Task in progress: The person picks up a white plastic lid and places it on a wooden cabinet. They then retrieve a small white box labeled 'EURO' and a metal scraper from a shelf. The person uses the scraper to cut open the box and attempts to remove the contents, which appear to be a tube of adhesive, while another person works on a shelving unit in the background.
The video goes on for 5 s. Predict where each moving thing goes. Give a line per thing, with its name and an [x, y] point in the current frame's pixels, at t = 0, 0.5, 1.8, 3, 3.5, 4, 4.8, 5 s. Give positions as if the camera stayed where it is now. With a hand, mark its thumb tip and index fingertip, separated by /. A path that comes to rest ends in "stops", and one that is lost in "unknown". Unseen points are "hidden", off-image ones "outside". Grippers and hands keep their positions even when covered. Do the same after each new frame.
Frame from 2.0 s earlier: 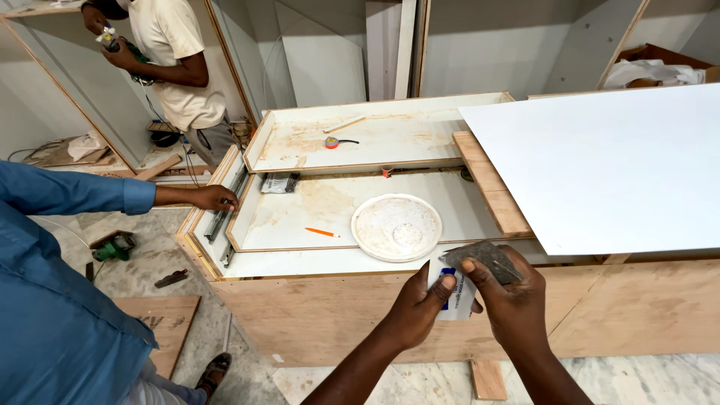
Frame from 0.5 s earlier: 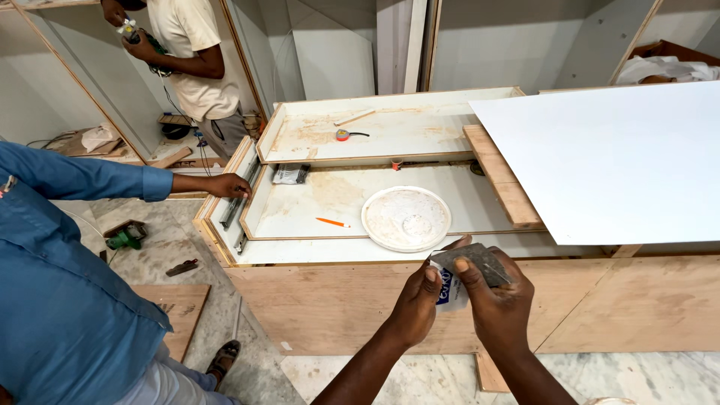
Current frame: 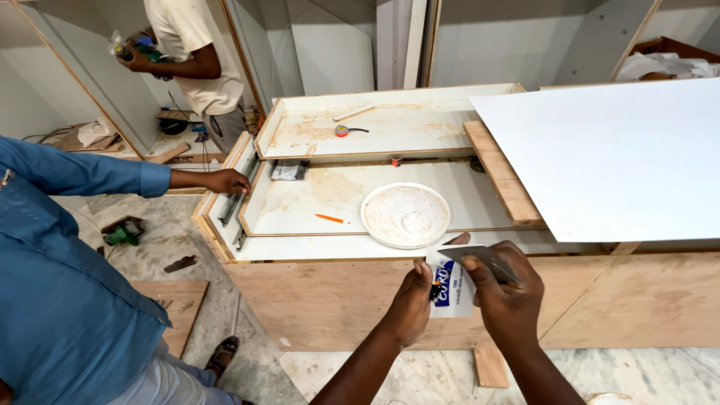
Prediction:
white EURO adhesive card: [451, 283] [422, 257] [362, 203] [350, 199] [357, 177] [399, 191] [398, 207] [392, 206]
flat metal scraper: [481, 262] [506, 257] [390, 268] [355, 255] hidden hidden [439, 251] [443, 256]
left hand: [420, 257]/[463, 240] [391, 239]/[443, 232] [328, 194]/[369, 182] [313, 207]/[364, 185] [241, 215]/[246, 209] [315, 193]/[341, 196] [347, 192]/[424, 181] [339, 189]/[419, 176]
right hand: [466, 262]/[467, 261] [493, 256]/[502, 244] [411, 302]/[414, 293] [348, 231]/[354, 244] [327, 202]/[360, 202] [397, 233]/[438, 228] [430, 250]/[451, 244] [434, 253]/[451, 246]

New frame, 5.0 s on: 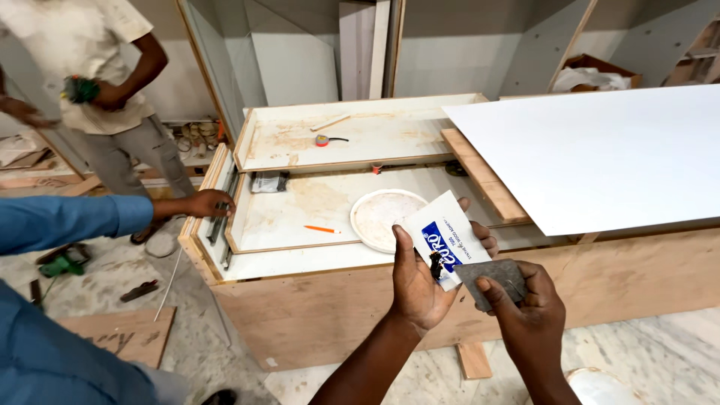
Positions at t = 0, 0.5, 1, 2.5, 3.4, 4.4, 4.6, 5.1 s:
white EURO adhesive card: [446, 240] [439, 241] [445, 247] [455, 265] [458, 272] [518, 294] [539, 291] [557, 303]
flat metal scraper: [492, 282] [467, 280] [478, 287] [467, 286] [491, 300] [559, 326] [564, 330] [566, 341]
left hand: [390, 228]/[465, 206] [388, 235]/[454, 207] [399, 232]/[463, 215] [427, 241]/[457, 214] [449, 276]/[455, 225] [501, 291]/[536, 246] [523, 278]/[552, 247] [566, 296]/[570, 266]
right hand: [483, 281]/[496, 271] [457, 278]/[469, 267] [474, 289]/[480, 285] [468, 290]/[472, 283] [487, 310]/[489, 305] [570, 330]/[569, 324] [564, 335]/[562, 329] [565, 346]/[561, 343]

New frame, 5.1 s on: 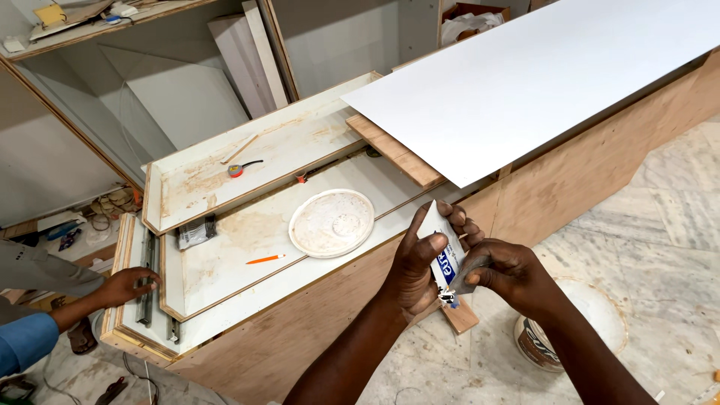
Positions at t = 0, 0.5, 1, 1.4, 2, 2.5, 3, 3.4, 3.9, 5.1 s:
white EURO adhesive card: [441, 247] [451, 245] [547, 252] outside outside outside outside outside hidden outside
flat metal scraper: [469, 272] [471, 272] [560, 314] outside outside outside outside outside outside outside
left hand: [442, 240]/[446, 210] [459, 241]/[461, 209] [557, 291]/[566, 230] outside outside outside outside outside outside outside
right hand: [469, 277]/[466, 275] [470, 277]/[470, 277] [576, 327]/[570, 313] outside outside outside outside outside outside outside

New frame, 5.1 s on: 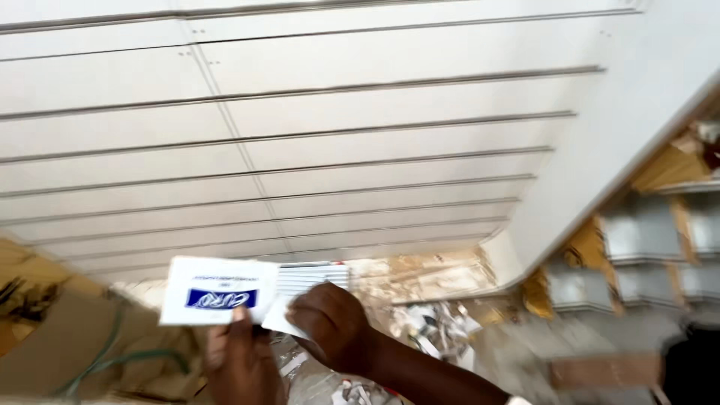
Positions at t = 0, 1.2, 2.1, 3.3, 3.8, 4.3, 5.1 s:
white EURO adhesive card: [219, 291] [291, 304] [309, 283] [320, 277] [332, 279] stops
flat metal scraper: [286, 316] [353, 359] [386, 276] [369, 303] hidden hidden hidden
left hand: [237, 311]/[242, 297] [299, 324]/[311, 325] [330, 302]/[318, 289] [334, 295]/[332, 291] [343, 298]/[342, 293] [335, 297]/[328, 287] [341, 295]/[338, 286]
right hand: [289, 328]/[293, 314] [355, 336]/[349, 322] [378, 279]/[379, 267] [372, 296]/[374, 301] [363, 300]/[363, 305] [366, 301]/[363, 314] [373, 298]/[368, 309]

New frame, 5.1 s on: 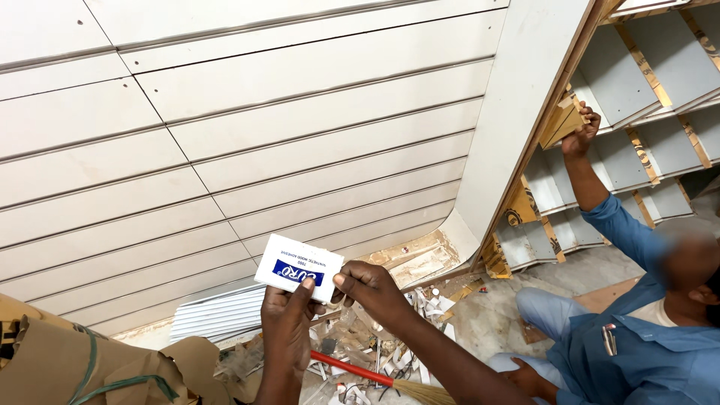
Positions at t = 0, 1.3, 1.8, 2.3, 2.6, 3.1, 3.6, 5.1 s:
white EURO adhesive card: [298, 268] [294, 268] [297, 273] [305, 259] [306, 260] [308, 266] [303, 273] [364, 202]
left hand: [308, 279]/[305, 273] [296, 277]/[300, 267] [304, 280]/[305, 268] [312, 279]/[312, 276] [315, 279]/[314, 275] [310, 285]/[280, 261] [290, 284]/[261, 264] [354, 196]/[349, 183]
right hand: [338, 278]/[335, 290] [337, 295]/[337, 285] [329, 301]/[325, 293] [328, 313]/[324, 301] [333, 307]/[328, 304] [361, 279]/[351, 290] [329, 300]/[329, 287] [370, 229]/[372, 232]

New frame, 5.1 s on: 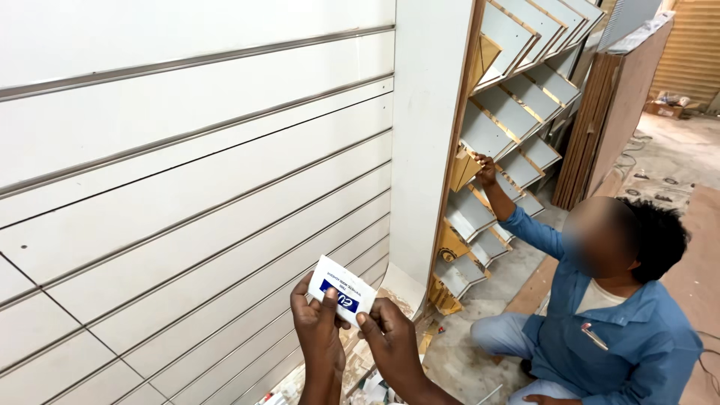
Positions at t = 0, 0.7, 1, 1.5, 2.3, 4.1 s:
white EURO adhesive card: [342, 291] [379, 285] [384, 290] [386, 295] [396, 290] [391, 295]
left hand: [331, 288]/[316, 277] [375, 297]/[353, 278] [380, 296]/[369, 292] [377, 295]/[371, 306] [375, 303]/[391, 312] [407, 303]/[403, 297]
right hand: [361, 317]/[362, 319] [398, 293]/[394, 292] [390, 305]/[394, 291] [400, 299]/[398, 301] [386, 312]/[420, 270] [408, 298]/[415, 291]

